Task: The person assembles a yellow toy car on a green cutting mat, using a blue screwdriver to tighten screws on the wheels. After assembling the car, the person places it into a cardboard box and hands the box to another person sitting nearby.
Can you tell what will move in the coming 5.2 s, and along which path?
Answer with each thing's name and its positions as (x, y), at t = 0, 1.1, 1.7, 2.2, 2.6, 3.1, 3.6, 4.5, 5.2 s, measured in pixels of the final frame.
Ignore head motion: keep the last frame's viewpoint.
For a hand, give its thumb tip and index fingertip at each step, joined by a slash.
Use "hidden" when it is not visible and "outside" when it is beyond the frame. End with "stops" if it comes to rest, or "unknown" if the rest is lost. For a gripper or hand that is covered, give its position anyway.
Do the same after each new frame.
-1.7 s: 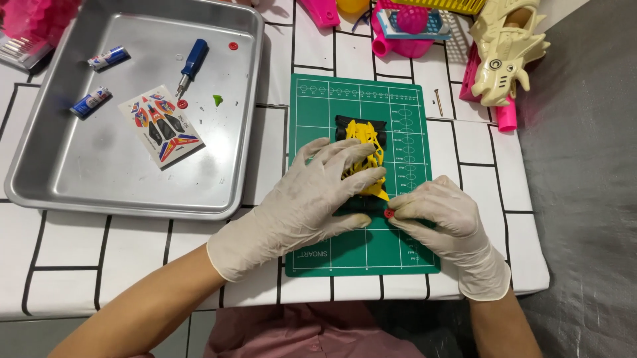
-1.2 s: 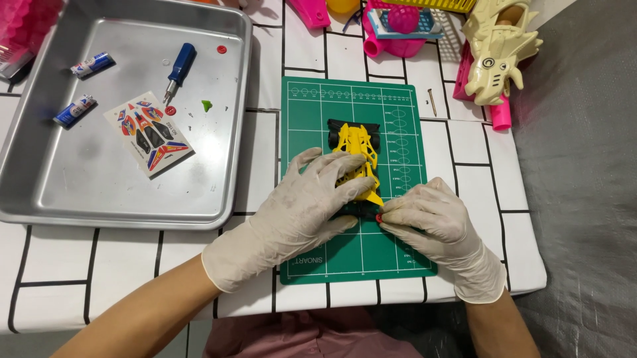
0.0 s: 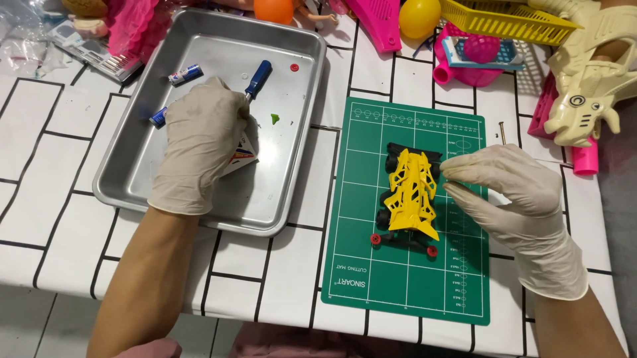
small red roller wheel: hidden (419, 198) (471, 151) (442, 158) stops
small red roller wheel: (294, 68) (294, 68) (294, 68) (294, 68) (294, 68) (294, 68) (294, 68) hidden (402, 187)
left hand: (242, 118)/(244, 117) (417, 203)/(414, 183) (415, 205)/(426, 169) (404, 211)/(419, 191) (405, 213)/(419, 190) (407, 214)/(420, 192) (366, 145)/(371, 120) (306, 60)/(320, 54) (401, 189)/(399, 170)
right hand: (441, 182)/(446, 178) (411, 206)/(429, 189) (465, 154)/(473, 145) (442, 158)/(442, 155) (440, 162)/(442, 155) (436, 163)/(441, 154) (444, 165)/(442, 154) (470, 154)/(474, 149) (398, 193)/(409, 177)

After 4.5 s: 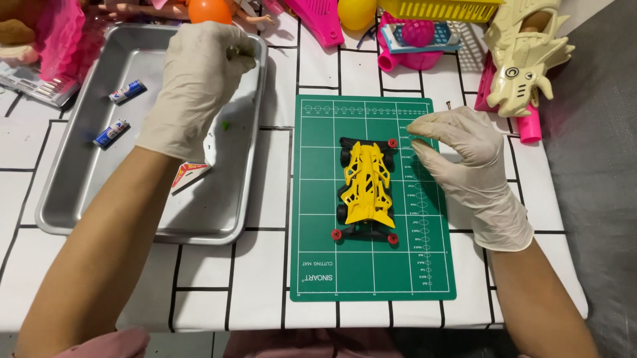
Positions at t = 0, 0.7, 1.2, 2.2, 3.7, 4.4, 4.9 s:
blue screwdriver: (198, 95) (198, 95) (198, 95) (198, 95) (198, 95) (199, 92) (212, 88)
small red roller wheel: hidden (343, 177) (342, 143) (333, 142) (341, 141) stops
left hand: (245, 63)/(258, 55) (342, 178)/(339, 160) (340, 196)/(343, 174) (348, 212)/(355, 192) (346, 210)/(352, 192) (195, 105)/(183, 93) (198, 104)/(193, 98)
right hand: (411, 135)/(412, 130) (341, 182)/(347, 165) (347, 149)/(344, 137) (330, 142)/(331, 140) (351, 130)/(351, 125) (399, 138)/(396, 132) (403, 141)/(399, 128)

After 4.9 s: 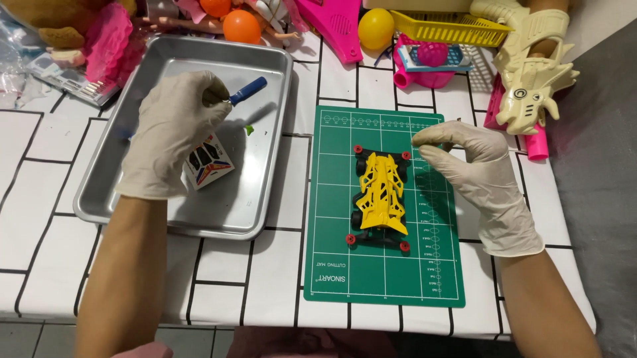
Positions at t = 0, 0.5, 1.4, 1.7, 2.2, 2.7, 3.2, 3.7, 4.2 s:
blue screwdriver: (242, 95) (403, 158) (429, 144) (435, 145) (437, 143) (443, 164) (430, 172) (431, 176) (431, 170)
left hand: (228, 109)/(224, 103) (371, 169)/(373, 156) (237, 139)/(234, 134) (234, 139)/(237, 135) (241, 126)/(255, 117) (357, 173)/(377, 119) (359, 176)/(379, 123) (361, 171)/(379, 120) (366, 174)/(383, 125)
right hand: (419, 150)/(415, 138) (403, 182)/(403, 140) (427, 150)/(432, 131) (430, 151)/(435, 133) (433, 149)/(437, 132) (417, 176)/(443, 151) (405, 185)/(428, 157) (428, 182)/(431, 164) (421, 178)/(469, 154)

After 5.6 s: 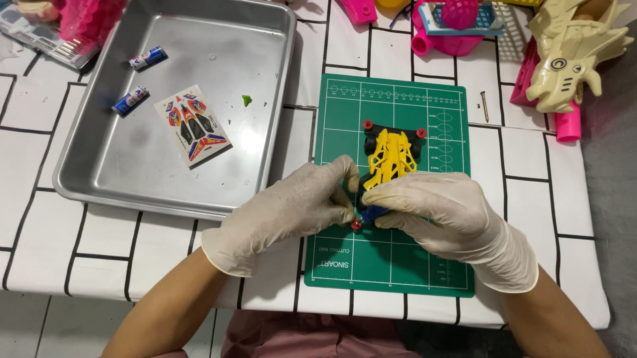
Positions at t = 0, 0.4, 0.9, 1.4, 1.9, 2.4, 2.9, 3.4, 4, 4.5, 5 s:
blue screwdriver: (374, 212) (371, 214) (367, 220) (361, 222) (380, 210) (403, 188) (408, 187) (407, 194) (406, 188) (377, 217) (365, 218)
tiny metal screw: (356, 224) hidden hidden hidden hidden hidden (361, 210) (365, 193) (363, 191) (352, 226) (351, 225)
left hand: (348, 215)/(353, 196) (352, 221)/(352, 196) (353, 224)/(355, 196) (348, 224)/(352, 195) (341, 233)/(357, 218) (356, 228)/(366, 216) (357, 222)/(365, 214) (366, 201)/(373, 198) (363, 200)/(374, 197) (352, 202)/(349, 213) (352, 215)/(351, 224)
right hand: (376, 223)/(372, 199) (372, 225)/(370, 201) (369, 227)/(367, 205) (365, 233)/(361, 212) (382, 225)/(384, 197) (406, 198)/(422, 163) (407, 197)/(427, 164) (398, 201)/(424, 178) (402, 193)/(425, 169) (373, 223)/(376, 204) (367, 222)/(366, 206)

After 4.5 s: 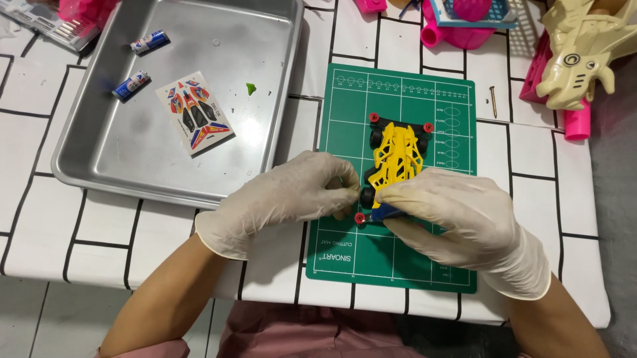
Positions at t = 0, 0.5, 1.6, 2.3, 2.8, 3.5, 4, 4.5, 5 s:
blue screwdriver: (386, 211) (373, 212) hidden hidden hidden hidden hidden hidden (429, 180)
left hand: (358, 196)/(355, 206) (358, 208)/(357, 218) (355, 223)/(366, 219) (355, 223)/(365, 217) (354, 222)/(368, 217) (357, 220)/(369, 218) (359, 221)/(370, 216) (359, 220)/(371, 212) (318, 151)/(318, 165)
right hand: (381, 217)/(386, 198) (375, 216)/(375, 200) (372, 223)/(369, 217) (376, 234)/(363, 225) (362, 230)/(360, 225) (368, 234)/(367, 224) (368, 230)/(363, 221) (373, 227)/(369, 227) (429, 187)/(453, 143)

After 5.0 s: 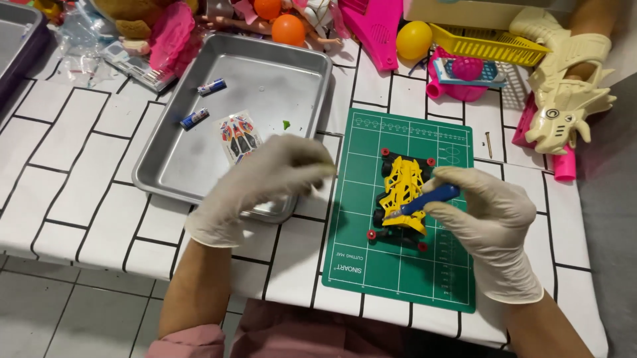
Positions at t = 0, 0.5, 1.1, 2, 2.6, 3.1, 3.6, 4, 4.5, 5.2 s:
blue screwdriver: (423, 201) (445, 172) (445, 195) (446, 195) (438, 199) (450, 173) (408, 126) (403, 126) (401, 128) (397, 133)
tiny metal screw: hidden hidden (392, 195) (389, 194) (391, 193) (399, 173) (386, 150) (383, 148) (382, 149) hidden
left hand: (336, 173)/(335, 185) (257, 149)/(270, 146) (388, 202)/(394, 183) (387, 204)/(392, 181) (391, 200)/(394, 177) (369, 164)/(376, 139) (380, 170)/(366, 134) (379, 166)/(372, 134) (380, 166)/(382, 139) (382, 167)/(386, 147)
right hand: (423, 206)/(441, 172) (449, 174)/(465, 147) (451, 205)/(470, 179) (450, 202)/(468, 181) (434, 208)/(454, 187) (454, 181)/(484, 153) (402, 127)/(409, 99) (399, 126)/(403, 100) (397, 128)/(400, 103) (402, 123)/(399, 111)

